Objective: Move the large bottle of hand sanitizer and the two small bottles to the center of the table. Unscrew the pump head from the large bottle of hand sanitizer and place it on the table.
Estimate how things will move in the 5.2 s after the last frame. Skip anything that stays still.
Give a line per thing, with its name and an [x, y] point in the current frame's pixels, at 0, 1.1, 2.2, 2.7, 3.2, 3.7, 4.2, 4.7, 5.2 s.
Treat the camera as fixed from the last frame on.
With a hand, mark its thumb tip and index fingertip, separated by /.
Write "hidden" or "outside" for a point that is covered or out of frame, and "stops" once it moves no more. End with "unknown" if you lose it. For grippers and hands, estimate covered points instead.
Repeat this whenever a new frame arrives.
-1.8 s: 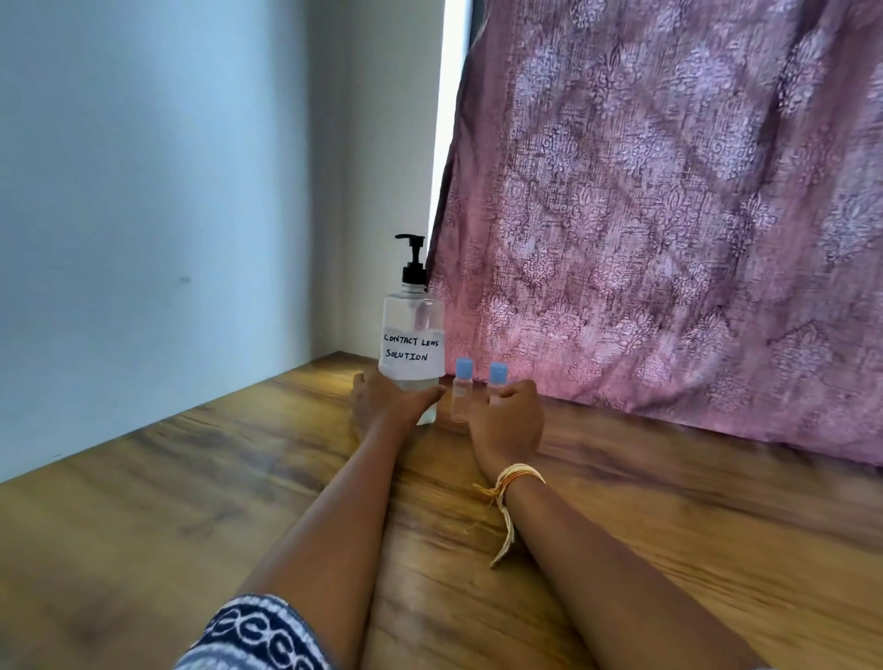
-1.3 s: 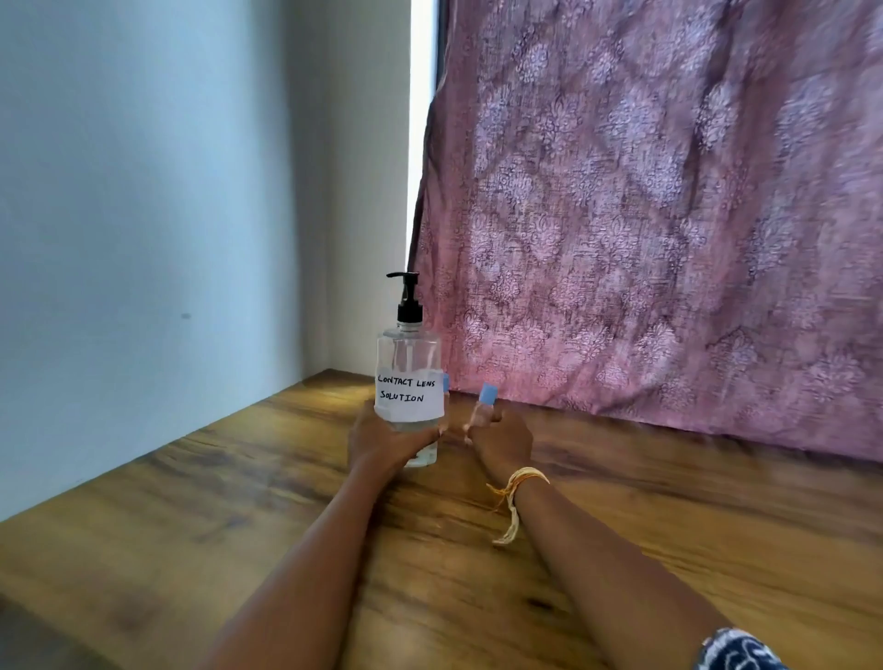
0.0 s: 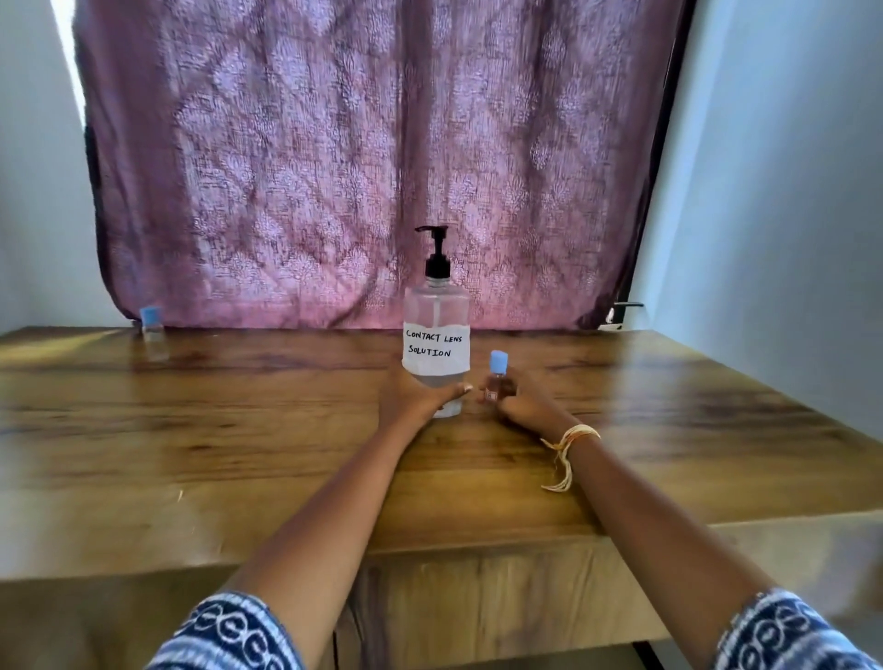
large clear labeled bottle: [436, 348] [435, 362] [435, 362] [435, 362] [435, 362] [435, 348] [432, 349] [411, 353] [349, 364]
black pump head with tube: [437, 256] [439, 255] [439, 255] [439, 255] [439, 255] [436, 254] [433, 255] [410, 257] [346, 259]
small clear bottle with blue cap: [153, 333] [153, 333] [156, 339] [271, 375] [435, 410] [549, 390] [536, 380] [523, 374] [523, 374]
left hand: [472, 388]/[423, 359] [171, 383]/[171, 381] [129, 375]/[128, 355] [240, 410]/[262, 411] [414, 412]/[396, 376] [454, 401]/[417, 362] [450, 402]/[418, 365] [429, 407]/[402, 368] [364, 397]/[330, 347]
right hand: [494, 408]/[488, 392] [219, 408]/[233, 371] [163, 359]/[176, 362] [287, 411]/[280, 381] [445, 443]/[440, 415] [532, 405]/[538, 389] [521, 409]/[525, 386] [543, 399]/[558, 374] [382, 324]/[392, 299]

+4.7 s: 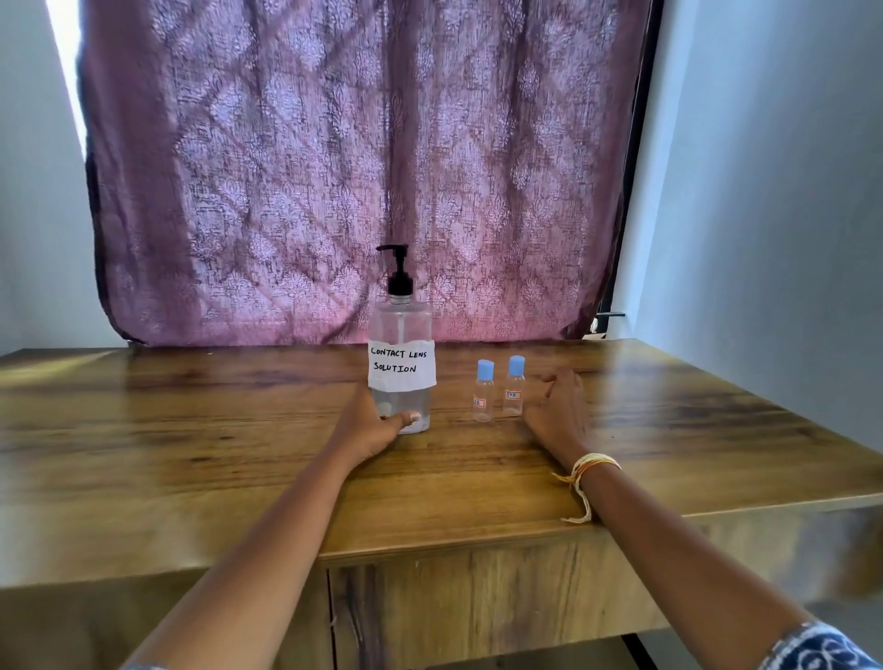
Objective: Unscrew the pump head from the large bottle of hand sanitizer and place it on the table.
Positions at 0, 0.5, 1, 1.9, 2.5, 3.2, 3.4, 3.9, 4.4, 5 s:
large clear labeled bottle: [402, 365] [342, 376] [344, 375] [344, 378] [345, 379] [343, 377] [342, 378] [341, 379] [343, 379] [336, 376]
black pump head with tube: [399, 273] [338, 276] [337, 270] [343, 275] [340, 275] [340, 269] [338, 267] [335, 267] [378, 177] [465, 208]
left hand: [419, 415]/[393, 379] [357, 406]/[324, 360] [369, 329]/[351, 309] [358, 323]/[345, 310] [356, 324]/[346, 310] [356, 323]/[344, 310] [358, 323]/[346, 308] [359, 322]/[342, 311] [358, 326]/[337, 316] [344, 325]/[328, 315]
right hand: [528, 405]/[541, 381] [373, 337]/[382, 313] [316, 290]/[346, 303] [340, 292]/[336, 279] [323, 290]/[325, 280] [334, 295]/[339, 281] [317, 296]/[333, 280] [320, 290]/[333, 276] [365, 190]/[366, 189] [471, 190]/[471, 195]

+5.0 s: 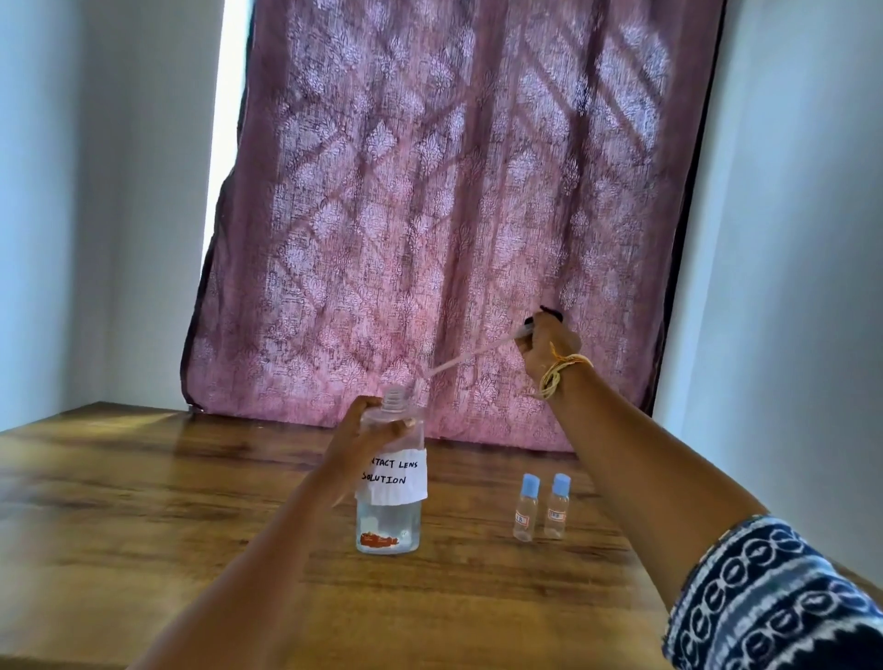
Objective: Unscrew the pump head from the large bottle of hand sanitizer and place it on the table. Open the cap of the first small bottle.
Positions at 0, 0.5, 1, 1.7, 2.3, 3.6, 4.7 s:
black pump head with tube: [524, 330] [450, 450] [450, 509] stops
small clear bottle: [526, 510] [526, 510] [526, 510] [527, 518] [529, 525] [416, 585] [413, 595]
small blue cap: [530, 485] [530, 485] [530, 485] [526, 486] [524, 487] [408, 520] [410, 520]
left hand: [407, 427]/[391, 414] [409, 428]/[389, 410] [418, 433]/[400, 407] [401, 498]/[369, 474] [401, 539]/[367, 490] [413, 574]/[415, 555] [423, 577]/[413, 553]
right hand: [531, 316]/[531, 320] [441, 440]/[443, 449] [436, 487]/[450, 501] [511, 484]/[509, 488] [509, 492]/[519, 493] [399, 527]/[403, 513] [396, 523]/[406, 488]

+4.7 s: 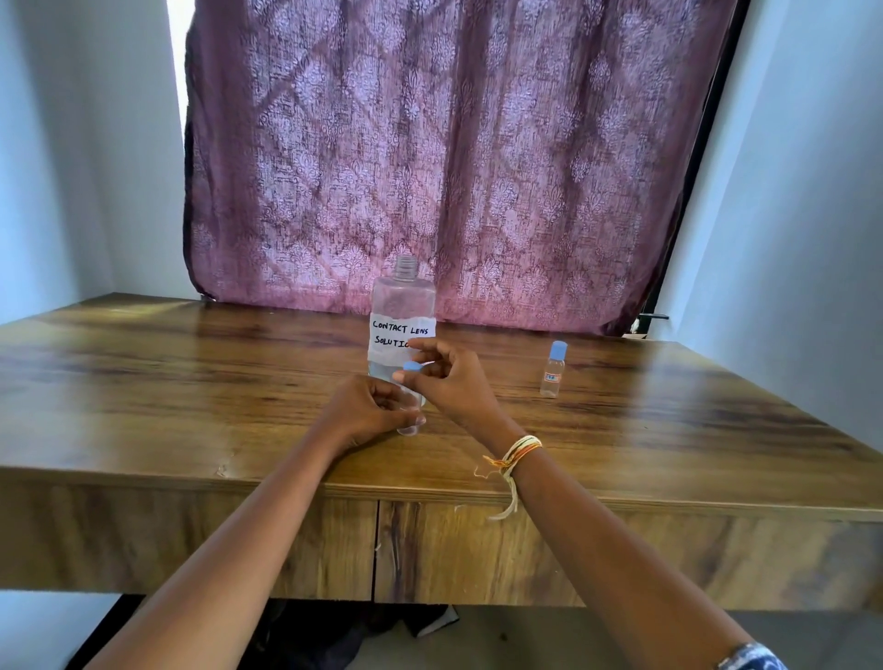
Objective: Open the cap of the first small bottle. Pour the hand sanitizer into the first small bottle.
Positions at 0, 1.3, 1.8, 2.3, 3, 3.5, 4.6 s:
small clear bottle: [408, 403] [409, 403] [410, 404] [413, 402] [413, 402] [374, 396] [350, 380]
small blue cap: [411, 369] [411, 367] [423, 352] [477, 380] [498, 394] stops
left hand: [426, 419]/[418, 403] [424, 422]/[415, 406] [425, 423]/[415, 408] [426, 421]/[422, 398] [423, 418]/[417, 402] [389, 406]/[380, 402] [355, 367]/[350, 355]
right hand: [401, 377]/[408, 348] [406, 379]/[411, 349] [421, 361]/[424, 348] [476, 381]/[476, 375] [501, 390]/[509, 365] [418, 356]/[443, 318] [384, 311]/[400, 296]

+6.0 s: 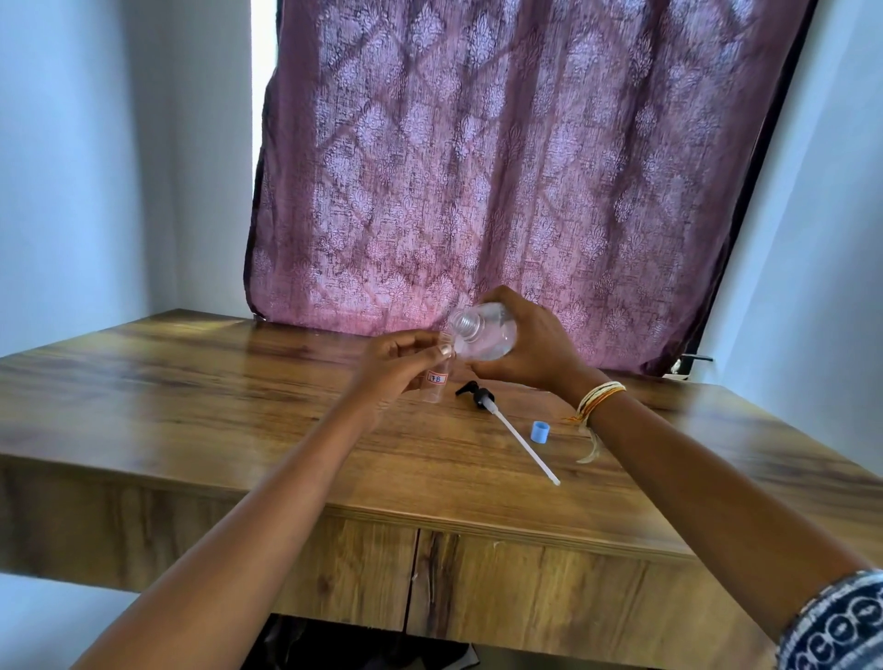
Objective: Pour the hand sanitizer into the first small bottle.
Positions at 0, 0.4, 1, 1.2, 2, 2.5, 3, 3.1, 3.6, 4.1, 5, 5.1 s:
large clear labeled bottle: [505, 338] [514, 334] [523, 332] [524, 331] [528, 327] stops
right hand: [463, 361]/[480, 307] [467, 356]/[482, 306] [471, 356]/[484, 305] [477, 356]/[484, 302] [476, 353]/[485, 304] [478, 355]/[486, 305] [480, 354]/[489, 305] stops

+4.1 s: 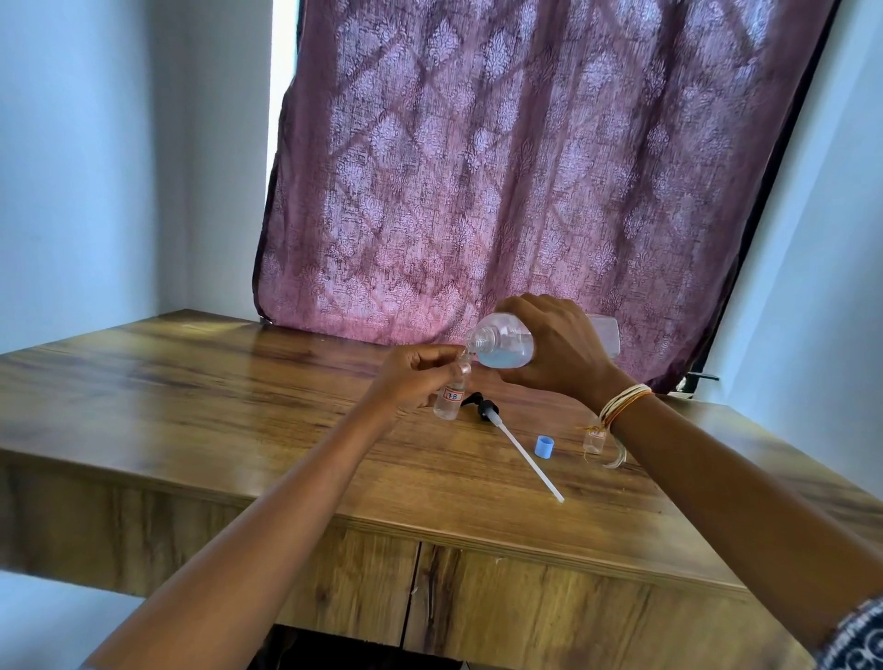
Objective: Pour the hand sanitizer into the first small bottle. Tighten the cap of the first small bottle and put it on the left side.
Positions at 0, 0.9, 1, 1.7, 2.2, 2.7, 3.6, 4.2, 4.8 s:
large clear labeled bottle: [539, 338] [541, 338] [541, 337] [541, 337] [535, 343] [497, 345] [430, 355] stops
small clear bottle: [451, 391] [454, 390] [455, 390] [455, 390] [453, 389] [429, 395] [401, 414] [406, 421] [427, 434]
left hand: [462, 372]/[463, 357] [466, 371]/[469, 354] [466, 372]/[467, 354] [467, 371]/[470, 353] [465, 368]/[470, 351] [438, 379]/[443, 363] [414, 401]/[418, 384] [418, 409]/[424, 394] [437, 433]/[439, 408]
right hand: [485, 363]/[497, 315] [490, 363]/[501, 313] [490, 363]/[500, 313] [489, 363]/[500, 313] [481, 364]/[495, 316] [455, 339]/[488, 301] [411, 325]/[421, 311] [459, 340]/[463, 343] [534, 449]/[530, 432]

